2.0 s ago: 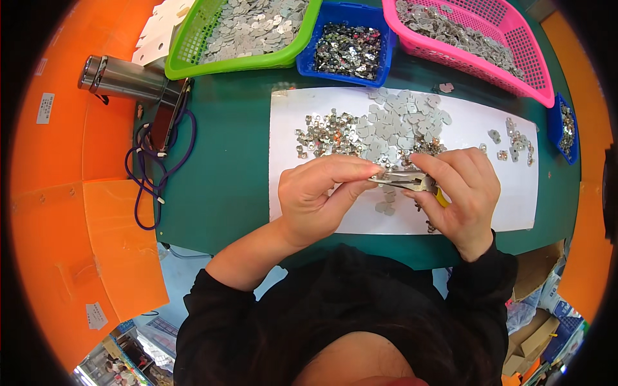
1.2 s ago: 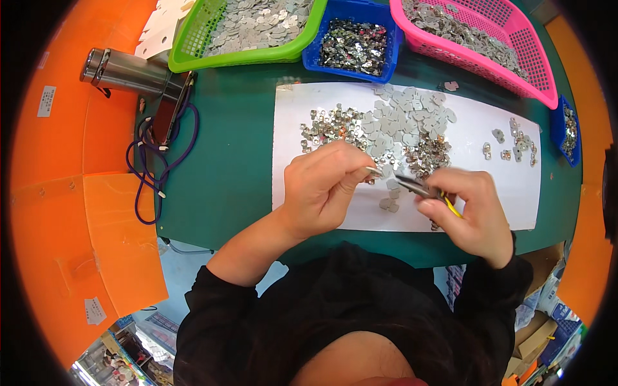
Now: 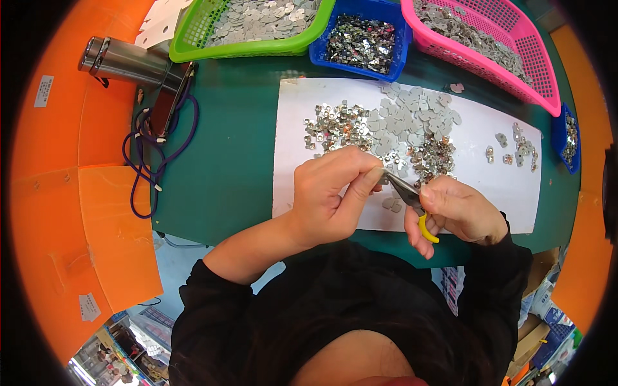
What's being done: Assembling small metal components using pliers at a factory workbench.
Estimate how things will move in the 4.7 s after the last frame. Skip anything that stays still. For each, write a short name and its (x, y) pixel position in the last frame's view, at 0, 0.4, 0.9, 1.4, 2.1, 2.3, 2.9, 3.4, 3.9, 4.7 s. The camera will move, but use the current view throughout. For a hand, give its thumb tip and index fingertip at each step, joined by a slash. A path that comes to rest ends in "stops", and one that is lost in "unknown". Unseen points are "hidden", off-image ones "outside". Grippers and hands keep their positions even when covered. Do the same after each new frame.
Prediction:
yellow-handled needle-nose pliers: (409, 196) (405, 194) (403, 186) (416, 188) (416, 190) (410, 184) (425, 175) (439, 214) (441, 191) (347, 194)
small grey plate with metal fittings: (382, 175) (375, 175) (374, 162) (389, 174) (388, 174) (381, 165) (388, 161) (384, 213) (334, 191) (286, 150)
left hand: (375, 170)/(377, 172) (369, 170)/(370, 177) (366, 156)/(369, 164) (381, 167)/(381, 177) (384, 173)/(384, 184) (375, 165)/(376, 177) (379, 157)/(384, 162) (367, 214)/(376, 206) (337, 195)/(327, 185) (269, 147)/(280, 148)
right hand: (420, 188)/(416, 242) (409, 194)/(416, 233) (400, 196)/(418, 202) (424, 196)/(435, 210) (420, 201)/(437, 209) (408, 193)/(429, 200) (422, 183)/(442, 182) (405, 218)/(402, 195) (425, 189)/(423, 174) (366, 192)/(349, 177)

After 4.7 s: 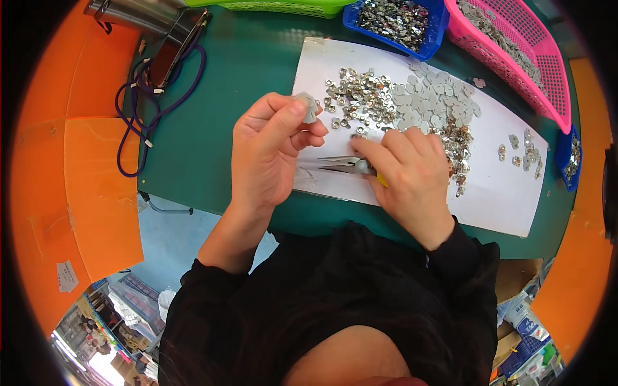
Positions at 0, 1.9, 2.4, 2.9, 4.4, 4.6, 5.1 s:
yellow-handled needle-nose pliers: (359, 166) (421, 205) (437, 170) (437, 163) (429, 162) stops
small grey plate with metal fittings: (306, 107) (394, 160) (395, 158) (393, 156) (392, 160) stops
left hand: (289, 100)/(300, 104) (373, 151)/(378, 143) (389, 156)/(397, 140) (388, 154)/(395, 139) (387, 164)/(393, 147) stops
right hand: (378, 167)/(366, 148) (419, 173)/(420, 170) (416, 163)/(416, 154) (415, 164)/(415, 161) (408, 164)/(412, 162) (408, 162)/(412, 160) (408, 159)/(412, 159)

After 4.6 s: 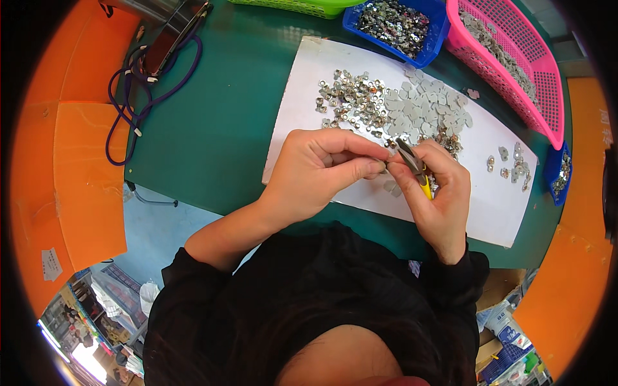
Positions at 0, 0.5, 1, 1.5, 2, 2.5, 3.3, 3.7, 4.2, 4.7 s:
yellow-handled needle-nose pliers: (417, 167) (416, 166) (437, 150) (381, 158) (420, 155) (397, 181) (429, 158) (426, 145) (420, 148) (421, 152)
small grey plate with metal fittings: (381, 166) (383, 167) (361, 144) (337, 120) (332, 108) (336, 109) (356, 132) (381, 191) (374, 187) (373, 184)
small shiny metal clip: hidden hidden hidden hidden hidden hidden (397, 148) (391, 174) (382, 177) (381, 175)
left hand: (374, 167)/(381, 151) (373, 169)/(380, 155) (359, 150)/(368, 139) (330, 119)/(336, 102) (319, 107)/(330, 89) (322, 107)/(332, 89) (345, 138)/(343, 121) (359, 193)/(361, 196) (357, 188)/(357, 191) (358, 184)/(357, 185)
right hand: (397, 167)/(401, 166) (397, 164)/(401, 165) (419, 150)/(420, 145) (397, 165)/(388, 145) (412, 164)/(404, 142) (402, 180)/(390, 159) (398, 155)/(403, 150) (396, 163)/(387, 164) (386, 164)/(382, 164) (386, 163)/(383, 161)

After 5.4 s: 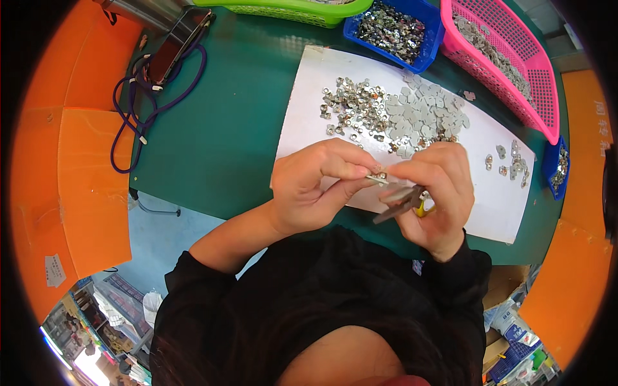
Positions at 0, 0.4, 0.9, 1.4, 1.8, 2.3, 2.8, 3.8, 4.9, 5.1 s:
yellow-handled needle-nose pliers: (410, 201) (412, 181) (405, 178) (401, 196) (402, 198) (397, 185) (401, 183) hidden (452, 172) (438, 168)
small grey plate with metal fittings: (377, 179) (370, 176) (368, 162) (372, 165) (374, 178) (363, 161) (371, 167) hidden hidden hidden
left hand: (367, 181)/(358, 175) (359, 180)/(347, 174) (362, 172)/(352, 164) (364, 167)/(363, 151) (363, 176)/(367, 167) (358, 162)/(345, 161) (369, 169)/(352, 165) (351, 147)/(351, 126) (390, 133)/(389, 126) (394, 124)/(391, 121)
right hand: (394, 188)/(400, 169) (409, 185)/(423, 154) (402, 190)/(415, 170) (412, 187)/(399, 228) (412, 187)/(409, 237) (399, 198)/(410, 200) (406, 194)/(413, 200) (505, 173)/(497, 188) (441, 174)/(450, 164) (432, 171)/(441, 159)

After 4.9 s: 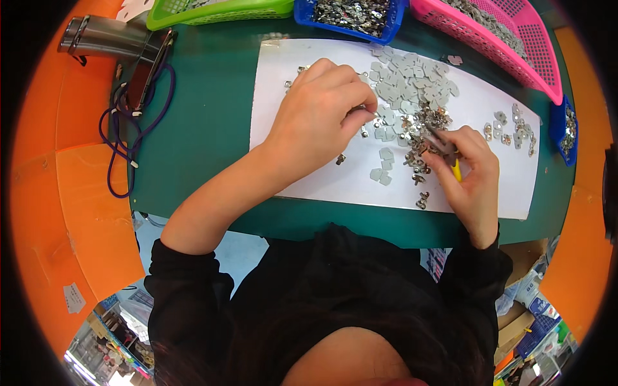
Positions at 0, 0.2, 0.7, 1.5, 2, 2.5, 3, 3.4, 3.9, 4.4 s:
yellow-handled needle-nose pliers: (446, 150) (429, 147) (408, 153) (445, 148) (412, 209) (423, 186) (428, 165) (428, 164) (417, 177) (407, 175)
small flat grey plate: hidden (374, 98) (341, 119) (375, 148) (380, 169) (371, 165) (380, 173) (375, 169) (359, 162) (346, 163)
small shiny metal clip: hidden hidden hidden (406, 138) (387, 165) (389, 154) (386, 164) (384, 163) (367, 159) (352, 160)
left hand: (368, 115)/(365, 109) (368, 105)/(363, 103) (335, 126)/(338, 110) (363, 148)/(374, 128) (369, 168)/(387, 144) (360, 157)/(371, 151) (371, 167)/(383, 146) (364, 171)/(373, 152) (348, 168)/(358, 146) (338, 167)/(348, 149)
right hand: (434, 152)/(442, 140) (423, 151)/(431, 136) (417, 156)/(418, 142) (418, 146)/(416, 136) (400, 184)/(392, 167) (408, 173)/(400, 151) (389, 168)/(390, 161) (394, 165)/(397, 156) (399, 184)/(404, 161) (405, 181)/(406, 156)

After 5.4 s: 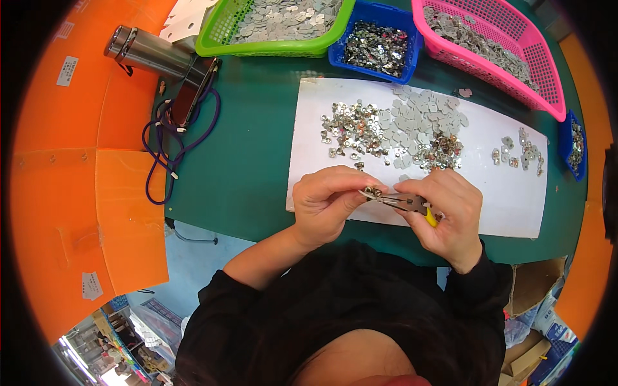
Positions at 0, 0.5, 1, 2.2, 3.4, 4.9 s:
yellow-handled needle-nose pliers: (413, 203) (416, 203) (417, 199) (422, 204) (416, 195) (396, 209)
small flat grey plate: (370, 194) (375, 200) (373, 192) (383, 200) (372, 192) (371, 193)
left hand: (364, 196)/(368, 183) (367, 196)/(373, 187) (363, 191)/(370, 181) (367, 195)/(378, 185) (362, 189)/(366, 201) (365, 188)/(365, 201)
right hand: (406, 207)/(406, 188) (421, 206)/(418, 183) (422, 206)/(421, 182) (443, 211)/(434, 172) (425, 200)/(420, 173) (395, 220)/(408, 251)

